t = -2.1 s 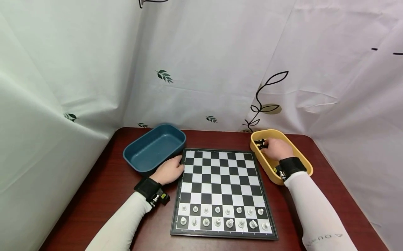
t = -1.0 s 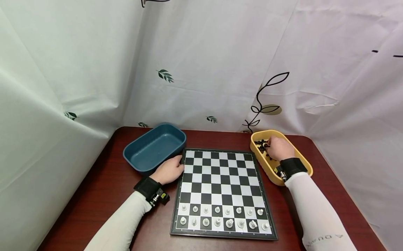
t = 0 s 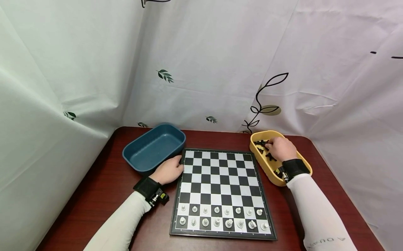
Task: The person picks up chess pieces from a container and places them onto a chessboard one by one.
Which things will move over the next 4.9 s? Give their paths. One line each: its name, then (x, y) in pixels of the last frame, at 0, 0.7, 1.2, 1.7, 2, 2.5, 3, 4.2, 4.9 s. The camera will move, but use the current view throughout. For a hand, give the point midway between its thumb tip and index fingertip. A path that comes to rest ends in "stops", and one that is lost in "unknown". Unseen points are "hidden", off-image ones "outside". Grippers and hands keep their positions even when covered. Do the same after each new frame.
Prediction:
tall black chess piece: hidden hidden (271, 142) (268, 138) (265, 135) (255, 135) (246, 137) (231, 147) (221, 152)
right hand: (270, 147) (272, 146) (274, 144) (270, 139) (267, 136) (257, 137) (248, 139) (231, 147) (222, 150)

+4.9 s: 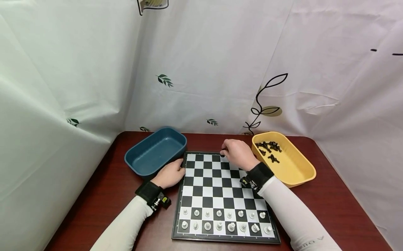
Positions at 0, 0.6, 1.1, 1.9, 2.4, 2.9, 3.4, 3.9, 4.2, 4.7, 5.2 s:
right hand: (223, 152) (217, 155) (216, 156) (217, 157) (219, 155) (230, 145) (247, 140) (264, 141) (271, 141) (276, 144) (275, 153)

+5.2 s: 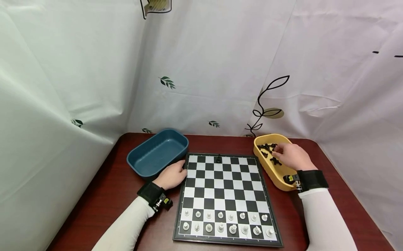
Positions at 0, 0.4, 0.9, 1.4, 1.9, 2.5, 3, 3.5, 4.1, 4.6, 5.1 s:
black chess pawn: hidden (277, 157) (276, 158) (276, 158) (276, 157) (276, 156) (277, 154) (276, 151) (275, 148) hidden hidden
right hand: (277, 155) (276, 160) (278, 163) (279, 162) (280, 161) (280, 160) (280, 156) (279, 151) (277, 150) (276, 149) (273, 146)

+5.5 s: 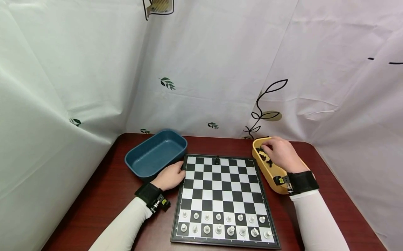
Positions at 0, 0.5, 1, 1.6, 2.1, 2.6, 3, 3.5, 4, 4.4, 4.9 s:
black chess pawn: hidden hidden hidden hidden hidden (203, 163) (198, 164) (193, 166) (191, 167) stops
right hand: (266, 147) (249, 150) (232, 154) (219, 159) (210, 162) (203, 165) (198, 167) (193, 168) (191, 168) stops

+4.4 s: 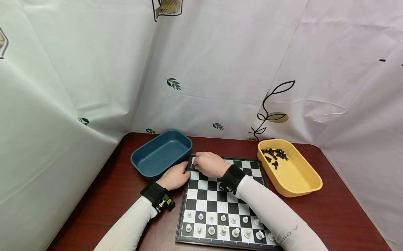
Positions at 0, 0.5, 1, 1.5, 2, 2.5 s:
right hand: (196, 169) (194, 169) (195, 168) (202, 162) (220, 152) (243, 148)

